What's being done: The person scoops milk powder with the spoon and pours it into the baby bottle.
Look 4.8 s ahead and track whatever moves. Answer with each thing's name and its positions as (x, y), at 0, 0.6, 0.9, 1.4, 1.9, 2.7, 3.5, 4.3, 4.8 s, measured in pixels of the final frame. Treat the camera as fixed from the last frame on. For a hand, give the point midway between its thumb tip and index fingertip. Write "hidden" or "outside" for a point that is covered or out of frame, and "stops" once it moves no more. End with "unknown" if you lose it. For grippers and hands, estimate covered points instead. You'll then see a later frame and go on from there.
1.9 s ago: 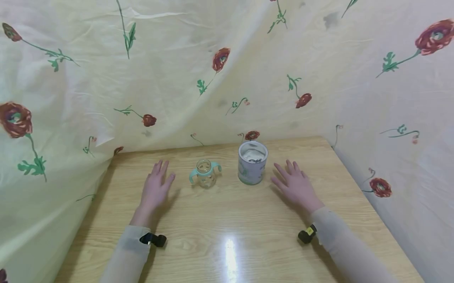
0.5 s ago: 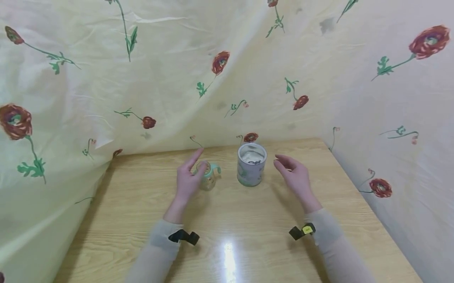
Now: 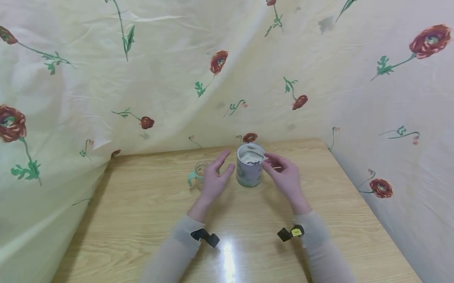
small metal spoon: (253, 163) (253, 163) (253, 163) (253, 160) (253, 160) (253, 160) (258, 159) stops
left hand: (239, 157) (245, 153) (247, 152) stops
right hand: (272, 159) (264, 162) (263, 162) (267, 156) (263, 159) (261, 158) (276, 157) (280, 160) (279, 161)

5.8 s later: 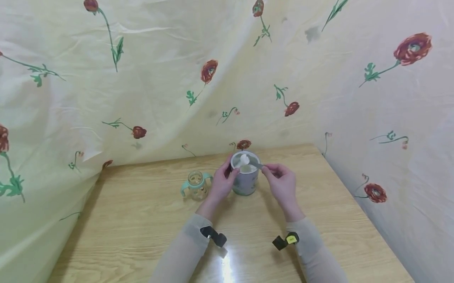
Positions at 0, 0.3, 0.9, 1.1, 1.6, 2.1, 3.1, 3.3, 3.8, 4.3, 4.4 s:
small metal spoon: (254, 164) (254, 164) (254, 164) (254, 164) (254, 163) (253, 163) (250, 161) (248, 162) (240, 163) (231, 164) (230, 164)
right hand: (272, 167) (272, 167) (271, 168) (271, 168) (271, 167) (270, 166) (268, 167) (266, 167) (259, 169) (250, 170) (248, 171)

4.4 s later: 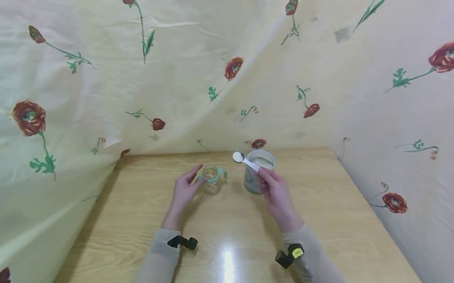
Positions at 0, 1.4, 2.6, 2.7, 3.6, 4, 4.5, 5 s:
small metal spoon: (248, 162) (227, 167) (222, 172) stops
right hand: (266, 170) (245, 174) (239, 177) (239, 177) stops

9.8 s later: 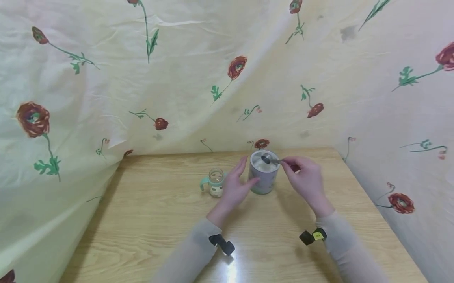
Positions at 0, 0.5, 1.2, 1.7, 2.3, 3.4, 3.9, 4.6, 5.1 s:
small metal spoon: (273, 160) (265, 163) (262, 166) (261, 167) (264, 167) (272, 165) (276, 163) stops
left hand: (260, 167) (267, 164) stops
right hand: (290, 162) (276, 165) (271, 167) (269, 167) (273, 165) (290, 168) (294, 166) stops

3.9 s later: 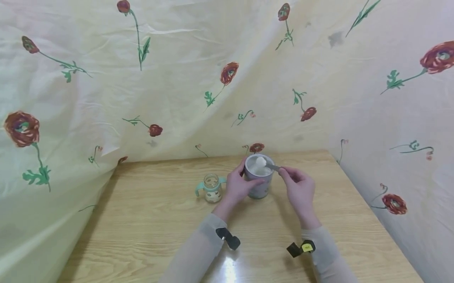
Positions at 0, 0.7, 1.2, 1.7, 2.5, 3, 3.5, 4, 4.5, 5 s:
left hand: (262, 167) (263, 168) (262, 168) (262, 168) (262, 168) (262, 168) (261, 167) (258, 167) (258, 167) (231, 167)

